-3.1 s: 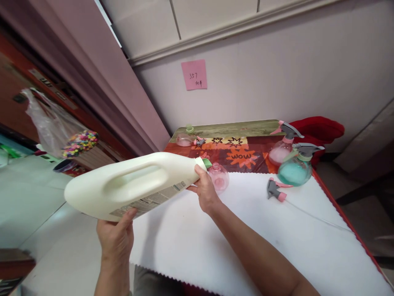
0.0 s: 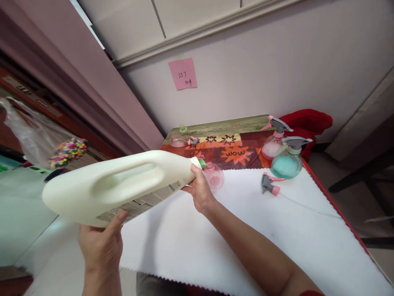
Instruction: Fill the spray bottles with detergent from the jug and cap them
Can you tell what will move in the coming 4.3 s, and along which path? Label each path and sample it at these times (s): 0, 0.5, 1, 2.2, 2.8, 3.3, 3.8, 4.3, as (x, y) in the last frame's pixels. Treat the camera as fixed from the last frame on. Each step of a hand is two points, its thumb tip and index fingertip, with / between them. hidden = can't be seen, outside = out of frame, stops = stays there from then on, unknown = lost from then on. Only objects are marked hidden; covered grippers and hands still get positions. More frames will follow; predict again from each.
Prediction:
left hand: (130, 207)/(111, 199) (130, 207)/(109, 199) (129, 209)/(109, 200) (127, 210)/(107, 201) stops

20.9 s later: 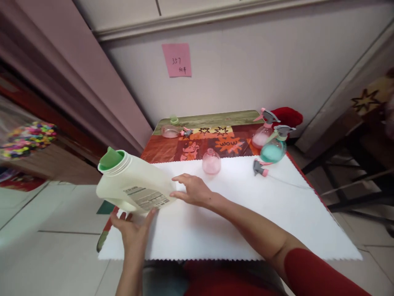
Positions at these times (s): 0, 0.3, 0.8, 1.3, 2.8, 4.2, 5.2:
translucent pink spray bottle: (211, 163) (211, 163) (211, 162) (207, 165) (206, 185) (217, 202) (220, 208)
gray and pink spray head with tube: (259, 169) (260, 169) (260, 170) (256, 168) (245, 125) (241, 156) (250, 158)
left hand: (157, 208)/(119, 207) (177, 221)/(165, 212) (220, 175)/(200, 160) (209, 169)/(199, 163) (186, 180)/(204, 176) (192, 196)/(231, 207) (197, 213)/(218, 202)
right hand: (170, 195)/(171, 181) (236, 169)/(237, 167) (260, 174)/(262, 165) (260, 174)/(260, 167) (246, 129)/(238, 137) (234, 175)/(230, 183) (238, 170)/(235, 185)

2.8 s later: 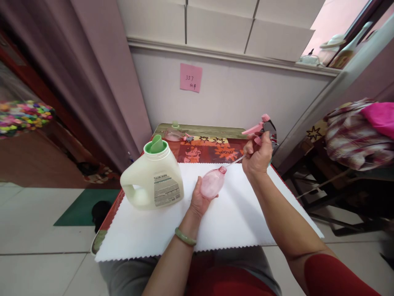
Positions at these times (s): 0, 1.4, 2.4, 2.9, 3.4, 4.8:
translucent pink spray bottle: (212, 183) (235, 192) (246, 192) (248, 192) (241, 193) (229, 186)
gray and pink spray head with tube: (263, 130) (274, 146) (281, 149) (280, 153) (284, 155) (255, 156)
left hand: (200, 175)/(212, 175) (215, 183)/(245, 192) (233, 186)/(238, 186) (265, 218)/(227, 184) (228, 190)/(231, 187) (239, 200)/(215, 182)
right hand: (267, 131)/(256, 138) (260, 159)/(256, 164) (262, 156)/(258, 167) (263, 156)/(260, 169) (265, 161)/(261, 173) (227, 191)/(231, 174)

